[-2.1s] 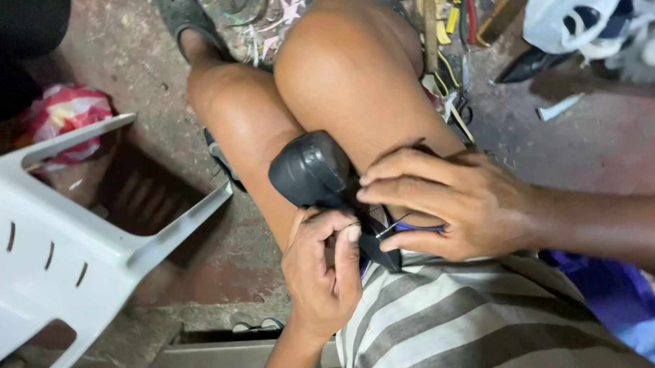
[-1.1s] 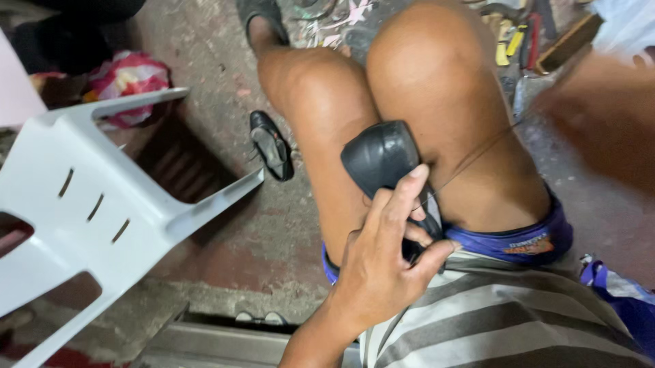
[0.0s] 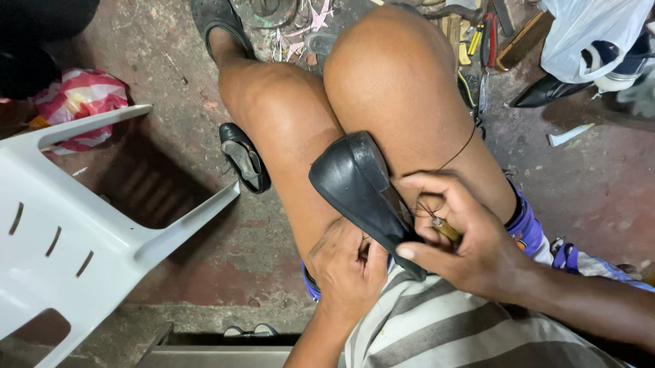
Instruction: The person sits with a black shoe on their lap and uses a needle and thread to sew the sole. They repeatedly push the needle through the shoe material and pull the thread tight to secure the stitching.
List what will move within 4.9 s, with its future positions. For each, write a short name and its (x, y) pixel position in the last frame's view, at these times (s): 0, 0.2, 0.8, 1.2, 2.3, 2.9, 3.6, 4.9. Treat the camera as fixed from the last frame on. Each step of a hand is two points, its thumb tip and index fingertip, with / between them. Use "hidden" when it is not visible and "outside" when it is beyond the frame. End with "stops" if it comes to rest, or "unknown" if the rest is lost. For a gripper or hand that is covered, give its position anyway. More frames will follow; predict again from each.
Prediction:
black leather flat shoe: (366, 199) (360, 192) (357, 196) (357, 197) (366, 201) (376, 226) (377, 229) (367, 208)
wooden-handled stitching awl: (443, 227) (426, 217) (428, 226) (413, 217) hidden (559, 153) (393, 237) (397, 220)
black sewing thread: (445, 167) (442, 160) (441, 167) (452, 157) (404, 163) (447, 184) stops
left hand: (382, 227)/(377, 230) (328, 246)/(319, 270) (375, 230)/(369, 214) (360, 219)/(352, 240) (374, 220)/(373, 210) (351, 237)/(356, 211) (353, 240)/(357, 210) (363, 228)/(366, 205)
right hand: (405, 255)/(405, 184) (386, 240)/(391, 180) (414, 256)/(405, 160) (402, 238)/(405, 194) (414, 173)/(425, 189) (571, 110)/(545, 102) (438, 260)/(402, 231) (437, 237)/(400, 209)

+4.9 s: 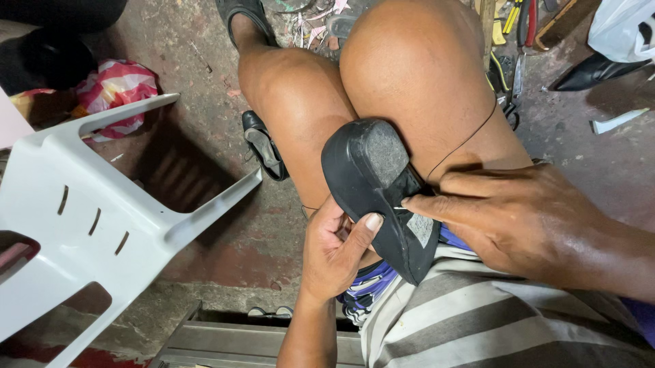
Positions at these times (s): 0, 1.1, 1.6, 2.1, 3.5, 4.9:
black leather flat shoe: (379, 196) (384, 179) (386, 187) (387, 183) (386, 181) (412, 179)
wooden-handled stitching awl: (409, 209) (420, 186) (425, 193) (418, 193) (408, 188) (472, 172)
black sewing thread: (450, 153) (450, 153) (450, 153) (450, 153) (416, 151) (284, 238)
left hand: (374, 216)/(378, 193) (394, 206)/(393, 186) (393, 209)/(391, 192) (391, 202)/(388, 192) (387, 203)/(374, 194) (399, 217)/(384, 217)
right hand: (451, 227)/(413, 198) (465, 211)/(422, 187) (484, 192)/(434, 183) (458, 209)/(428, 182) (444, 186)/(440, 188) (460, 186)/(447, 174)

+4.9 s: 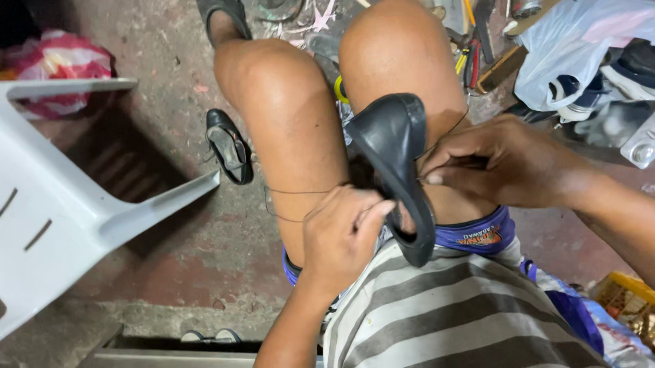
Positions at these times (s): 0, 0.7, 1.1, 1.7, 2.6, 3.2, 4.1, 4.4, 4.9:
black leather flat shoe: (396, 172) (376, 179) (378, 173) (372, 168) (381, 151) (374, 152) (379, 146) (383, 173) (370, 176)
wooden-handled stitching awl: (450, 167) (411, 182) (405, 183) (421, 174) (453, 185) (444, 195) (433, 209) (485, 176) (427, 197)
black sewing thread: (302, 191) (321, 178) (323, 168) (311, 168) (473, 146) (456, 186) (462, 136) (456, 158) (337, 207)
left hand: (389, 201)/(375, 200) (375, 191)/(375, 189) (374, 190)/(374, 185) (367, 183)/(369, 171) (433, 181)/(434, 167) (425, 205)/(423, 150) (433, 217)/(407, 143) (354, 201)/(355, 183) (277, 209)/(269, 235)
right hand: (441, 178)/(427, 169) (426, 190)/(414, 182) (435, 194)/(414, 174) (423, 185)/(454, 158) (456, 200)/(466, 177) (462, 221)/(445, 209) (451, 200)/(434, 167) (480, 185)/(458, 153) (384, 212)/(400, 154)

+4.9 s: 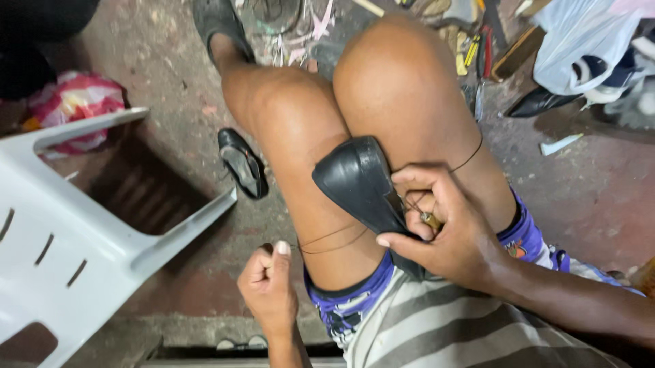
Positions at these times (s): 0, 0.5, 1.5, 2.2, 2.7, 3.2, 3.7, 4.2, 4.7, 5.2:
black leather flat shoe: (368, 199) (366, 199) (369, 198) (366, 201) (367, 244) (378, 225) (375, 222) (371, 233) (380, 229) (384, 223)
wooden-handled stitching awl: (429, 219) (446, 224) hidden hidden (564, 144) (592, 122) (613, 175) (581, 216) (396, 238) (401, 225)
black sewing thread: (333, 241) (448, 171) (411, 177) (408, 199) (418, 166) stops
left hand: (281, 235)/(275, 261) (371, 221)/(366, 221) (375, 219)/(377, 209) (362, 212)/(359, 203) (312, 235)/(318, 189) (335, 205)/(356, 167) (331, 194)/(358, 165) (327, 202)/(357, 180) (340, 207)/(361, 167) (348, 204)/(363, 162)
right hand: (385, 236)/(398, 176) (436, 253)/(429, 170) (427, 176)/(435, 193) (447, 174)/(437, 176) (589, 109)/(564, 109) (593, 109)/(567, 107) (628, 171)/(607, 148) (580, 197)/(573, 174) (423, 256)/(395, 233) (427, 244)/(403, 225)

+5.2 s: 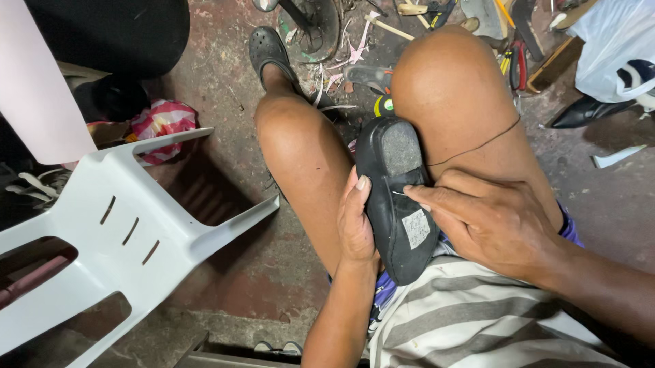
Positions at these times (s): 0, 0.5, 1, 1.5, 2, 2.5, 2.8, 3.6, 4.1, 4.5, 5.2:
black leather flat shoe: (397, 199) (392, 193) (382, 190) (380, 197) (383, 195) (387, 193) (387, 194) (383, 197) (382, 195) (377, 193) (405, 190)
wooden-handled stitching awl: (407, 194) (413, 189) (410, 186) (405, 192) (407, 192) (407, 192) (414, 194) (405, 197) (396, 192) (397, 190) (449, 181)
black sewing thread: (466, 151) (466, 151) (466, 151) (466, 151) (466, 151) (466, 151) (466, 151) (466, 151) (430, 153) (424, 151) (344, 190)
left hand: (363, 180)/(379, 147) (375, 188)/(377, 156) (394, 199)/(387, 182) (376, 212)/(377, 200) (386, 212)/(381, 196) (377, 208)/(375, 206) (377, 209)/(374, 207) (374, 210)/(373, 204) (375, 210)/(372, 203) (377, 207)/(373, 197) (350, 231)/(335, 211)
right hand: (432, 212)/(409, 193) (443, 214)/(417, 184) (439, 189)/(412, 180) (442, 204)/(411, 184) (451, 197)/(412, 187) (443, 197)/(426, 185) (429, 198)/(423, 203) (422, 201)/(427, 205) (403, 197)/(409, 194) (396, 192)/(410, 192) (453, 191)/(438, 189)

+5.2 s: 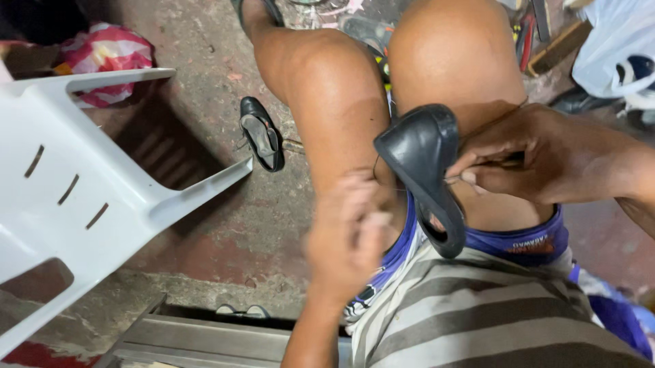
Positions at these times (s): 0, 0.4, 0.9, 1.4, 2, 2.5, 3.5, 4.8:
black leather flat shoe: (425, 174) (466, 181) (418, 184) (417, 180) (418, 182) (417, 177) (406, 182) (425, 163)
wooden-handled stitching awl: (476, 171) (531, 164) (472, 185) (446, 183) (463, 176) (499, 177) (437, 209) (456, 215)
black sewing thread: (377, 169) (449, 210) (474, 136) (489, 124) (479, 132) (457, 181) (411, 207) (515, 145)
left hand: (377, 215)/(362, 192) (381, 229)/(385, 234) (409, 194)/(410, 181) (410, 195)/(401, 198) (409, 197)/(405, 195) (434, 205)/(378, 178) (379, 222)/(375, 203) (455, 235)/(447, 183)
right hand: (480, 183)/(459, 178) (512, 188)/(497, 185) (459, 193)/(444, 184) (469, 203)/(457, 186) (462, 189)/(499, 159) (509, 196)/(527, 170) (450, 214)/(451, 203) (475, 199)/(457, 163)

